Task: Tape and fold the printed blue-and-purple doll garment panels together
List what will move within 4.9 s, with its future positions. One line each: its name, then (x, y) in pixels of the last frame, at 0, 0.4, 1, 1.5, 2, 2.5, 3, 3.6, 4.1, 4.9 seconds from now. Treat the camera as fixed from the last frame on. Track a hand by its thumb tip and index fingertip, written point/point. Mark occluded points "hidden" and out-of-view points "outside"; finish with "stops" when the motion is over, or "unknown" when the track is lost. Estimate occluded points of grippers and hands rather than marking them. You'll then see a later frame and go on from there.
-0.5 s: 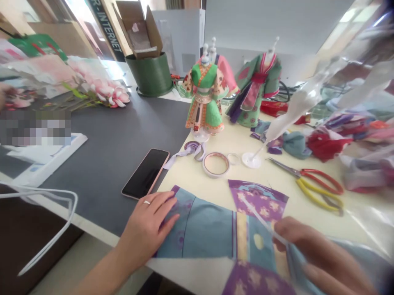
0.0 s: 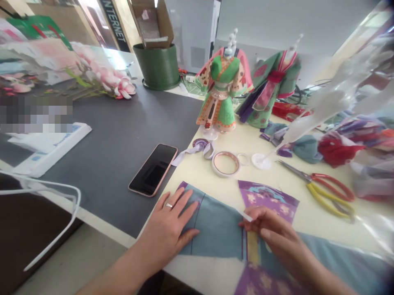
blue-and-purple doll garment: (251, 244) (249, 244) (249, 241) (236, 239) (227, 234) (225, 234) stops
white tape strip: (240, 212) (230, 208) (226, 199) (201, 187) (191, 183) (193, 186) stops
left hand: (195, 228)/(196, 204) (209, 238)/(212, 209) (201, 224)/(202, 201) (189, 208)/(189, 193) (185, 204)/(186, 193) stops
right hand: (260, 228)/(250, 221) (252, 222)/(241, 215) (246, 213)/(236, 207) (218, 200)/(213, 194) (206, 195)/(202, 190) (208, 197)/(205, 193) (211, 200)/(207, 196) (211, 198)/(207, 194) (209, 197)/(204, 192) (208, 200)/(204, 194)

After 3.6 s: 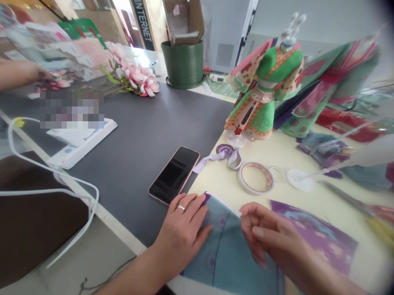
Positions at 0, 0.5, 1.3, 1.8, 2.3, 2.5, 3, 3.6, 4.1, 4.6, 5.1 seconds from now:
right hand: (248, 225)/(240, 217) (245, 224)/(236, 214) (243, 226)/(235, 216) (248, 230)/(241, 221) (249, 231)/(244, 224) (249, 231)/(244, 224) (247, 230)/(242, 224) (247, 231)/(242, 226) stops

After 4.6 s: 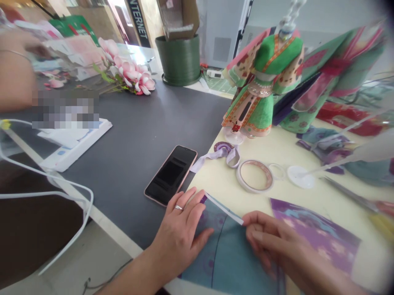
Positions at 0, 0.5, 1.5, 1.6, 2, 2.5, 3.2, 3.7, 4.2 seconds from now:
blue-and-purple doll garment: (263, 277) (263, 276) (264, 275) (266, 275) (270, 274) (269, 273) (276, 274) (281, 274) (281, 275)
left hand: (209, 224)/(207, 209) (212, 229)/(208, 209) (214, 227)/(212, 199) (214, 228)/(212, 199) (214, 227)/(212, 200) (213, 226)/(213, 200) (211, 227)/(212, 200) (209, 224)/(212, 200) (218, 237)/(220, 209)

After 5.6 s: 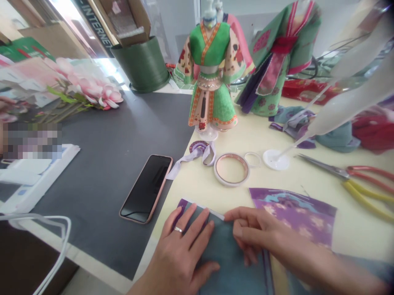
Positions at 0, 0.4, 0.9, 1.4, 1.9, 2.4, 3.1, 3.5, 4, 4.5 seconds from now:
blue-and-purple doll garment: (263, 267) (264, 268) (265, 267) (266, 267) (268, 268) (273, 271) (301, 277) (313, 287) (319, 288) (311, 281)
left hand: (218, 258)/(214, 225) (219, 262)/(217, 227) (222, 266)/(217, 226) (228, 271)/(221, 228) (225, 272)/(222, 228) (225, 274)/(226, 230) (222, 274)/(227, 233) (223, 269)/(234, 235) (228, 271)/(239, 246) outside
right hand: (231, 231)/(225, 225) (230, 229)/(224, 223) (231, 228)/(223, 223) (229, 228)/(221, 222) (231, 228)/(220, 221) (233, 228)/(222, 224) outside/(305, 283) outside outside outside

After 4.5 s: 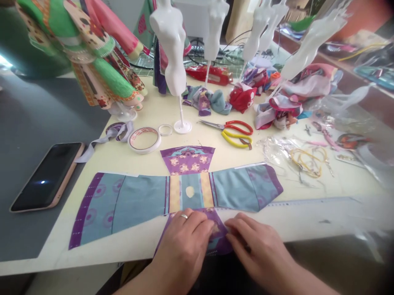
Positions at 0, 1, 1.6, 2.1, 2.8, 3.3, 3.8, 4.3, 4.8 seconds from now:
left hand: (206, 227)/(217, 227) (210, 218)/(221, 213) (209, 217)/(217, 217) (210, 218)/(217, 217) (211, 217)/(216, 216) (211, 219)/(219, 214) (211, 221)/(216, 217) (208, 220)/(215, 224) (209, 222)/(216, 224)
right hand: (234, 233)/(226, 231) (226, 220)/(219, 226) (225, 221)/(221, 227) (228, 220)/(219, 223) (228, 221)/(222, 227) (229, 227)/(224, 230) (229, 224)/(230, 233) (227, 230)/(222, 226) (219, 227)/(216, 236)

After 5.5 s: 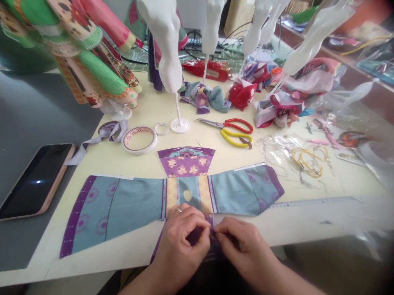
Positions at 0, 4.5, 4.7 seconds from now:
blue-and-purple doll garment: (188, 196) (175, 222) (175, 222)
white tape roll: (140, 140) (166, 169) (176, 178)
left hand: (204, 223)/(210, 235) (164, 187)/(168, 183) (179, 195)/(182, 190)
right hand: (222, 233)/(221, 248) (214, 214)/(207, 206) (200, 208)/(189, 199)

